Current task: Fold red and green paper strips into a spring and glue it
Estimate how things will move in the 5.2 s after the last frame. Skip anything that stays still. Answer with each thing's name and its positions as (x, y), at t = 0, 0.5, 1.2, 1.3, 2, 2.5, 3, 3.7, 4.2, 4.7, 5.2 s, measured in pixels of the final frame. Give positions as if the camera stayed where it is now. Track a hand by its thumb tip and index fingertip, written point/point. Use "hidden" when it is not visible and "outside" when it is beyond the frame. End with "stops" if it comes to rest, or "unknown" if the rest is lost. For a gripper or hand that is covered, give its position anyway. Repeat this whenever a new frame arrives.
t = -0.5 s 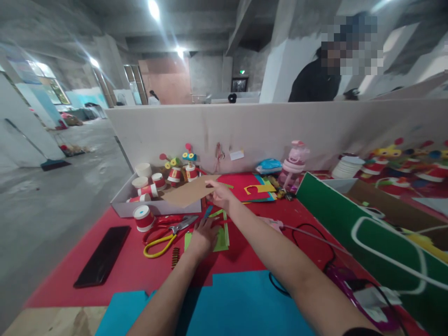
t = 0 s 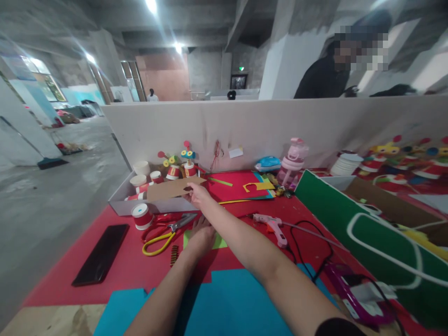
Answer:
yellow paper scrap with cutout: (261, 186) (261, 186) (264, 185) (254, 183) (216, 210) (190, 219) stops
lime green paper strip: (221, 182) (221, 182) (221, 182) (221, 182) (209, 204) hidden hidden hidden hidden hidden hidden
red and green paper sheets: (237, 187) (237, 187) (237, 187) (237, 187) (237, 187) (237, 187) (235, 182) (239, 181) (239, 174) (241, 177) (242, 181)
left hand: (214, 231)/(218, 222) (214, 231)/(218, 224) (215, 232)/(220, 226) (215, 232)/(220, 226) (202, 214)/(205, 205) (216, 223)/(217, 223) (216, 230)/(218, 230) stops

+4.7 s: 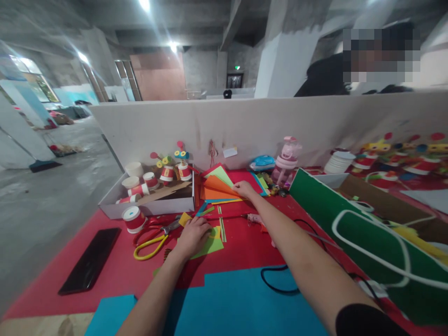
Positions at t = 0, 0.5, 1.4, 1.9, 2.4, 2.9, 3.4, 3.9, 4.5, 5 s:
right hand: (233, 188)/(234, 192) (225, 199)/(224, 190) (227, 191)/(227, 192) (228, 191)/(228, 192) (227, 194)/(227, 195) (227, 187)/(225, 187) (226, 185)/(224, 181) (226, 189)/(219, 190) (221, 200)/(223, 198) (217, 198)/(218, 196)

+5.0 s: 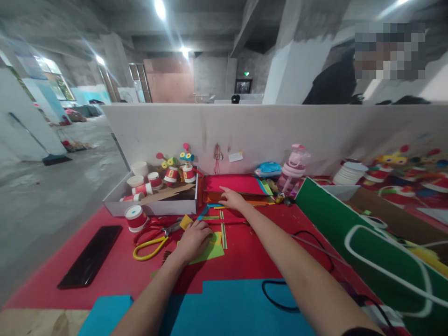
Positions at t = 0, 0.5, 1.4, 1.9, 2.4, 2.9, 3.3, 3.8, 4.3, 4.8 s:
orange paper sheet: (214, 199) (214, 199) (213, 197) (214, 197) (216, 198) (215, 199) (219, 197) (224, 187) (204, 217) (218, 306)
left hand: (209, 238)/(214, 236) (210, 237)/(213, 236) (209, 238)/(213, 236) (209, 238)/(213, 236) (209, 238)/(213, 236) (209, 238)/(213, 236) (209, 238)/(213, 236) (209, 238)/(212, 236) (173, 223)/(178, 217) outside/(180, 317)
right hand: (220, 202)/(220, 201) (218, 205)/(220, 200) (218, 200)/(220, 200) (217, 199)/(221, 199) (219, 195)/(222, 198) (222, 195)/(221, 196) (226, 192)/(225, 189) (238, 170)/(237, 169) (222, 252)/(213, 229) outside

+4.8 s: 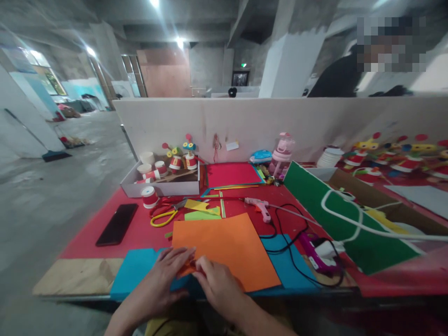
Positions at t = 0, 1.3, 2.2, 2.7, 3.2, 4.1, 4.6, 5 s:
yellow paper scrap with cutout: (197, 205) (203, 204) (218, 199) (221, 202) (229, 203) (202, 190) (219, 209) (215, 217)
orange paper sheet: (221, 250) (211, 253) stops
lime green paper rectangle: (203, 216) (203, 216) (212, 202) (225, 177) (280, 196) stops
pale green paper strip: (223, 206) (223, 206) (224, 198) (225, 195) (224, 195) (223, 197) (230, 187) (219, 193)
left hand: (185, 283)/(195, 253) (199, 216)/(201, 217) (202, 198)/(204, 197) (211, 179)/(215, 177) (236, 184)/(240, 182) (197, 191)/(199, 192) (211, 201)/(207, 207) (216, 197)/(212, 190)
right hand: (193, 278)/(195, 269) (213, 209)/(214, 216) (218, 202)/(218, 209) (217, 204)/(217, 206) (216, 205)/(216, 204) (226, 206)/(227, 205) (230, 193)/(231, 193) (220, 198)/(222, 199)

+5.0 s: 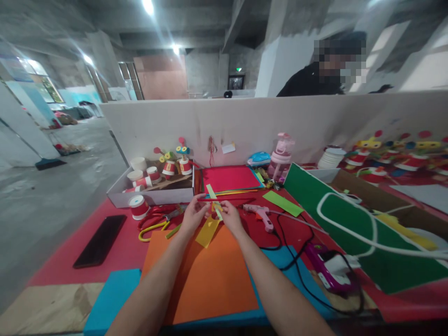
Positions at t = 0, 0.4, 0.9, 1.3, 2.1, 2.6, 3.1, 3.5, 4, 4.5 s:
yellow paper scrap with cutout: (208, 231) (205, 234) (207, 222) stops
pale green paper strip: (214, 202) (217, 204) (219, 190) (208, 200) (202, 203) (199, 206) (191, 188) (213, 201) (212, 213) (212, 212)
red paper strip: (225, 195) (222, 191) (230, 190) (233, 192) stops
left hand: (210, 206)/(207, 198) (197, 199)/(196, 200) (197, 200)/(196, 200) (206, 205)/(206, 202) (186, 194)/(187, 196) (194, 198)/(192, 200) (185, 196)/(181, 196) (200, 203)/(199, 200) (188, 199)/(189, 196) (207, 221)/(204, 217)
right hand: (215, 207)/(218, 207) (217, 205)/(221, 208) (225, 199)/(227, 201) (217, 204)/(219, 203) (216, 205)/(218, 206) (214, 208)/(215, 208) (218, 205)/(219, 204) (220, 201)/(221, 202) (218, 206)/(218, 207) (212, 212)/(215, 213)

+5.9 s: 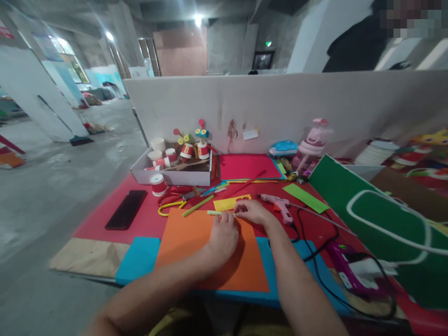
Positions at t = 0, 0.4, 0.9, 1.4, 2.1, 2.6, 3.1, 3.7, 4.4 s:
lime green paper strip: (198, 205) (198, 205) (198, 205) (198, 205) (198, 205) (198, 205) (198, 205) (198, 205) (228, 208)
pale green paper strip: (221, 213) (228, 213) (232, 213) (232, 212) (224, 215) (224, 214) (224, 192) (222, 178) (264, 184)
left hand: (232, 228)/(235, 222) (229, 226)/(229, 220) (229, 216)/(230, 218) (233, 215)/(233, 217) (237, 228)/(235, 219) (230, 224)/(230, 221) (210, 201)/(212, 201) (212, 189)/(214, 189) (215, 205)/(216, 208)
right hand: (237, 215)/(236, 214) (240, 206)/(238, 206) (247, 197)/(246, 199) (244, 200)/(243, 204) (239, 212)/(240, 212) (240, 212)/(240, 212) (249, 188)/(250, 193) (235, 192)/(234, 193) (259, 182)/(256, 192)

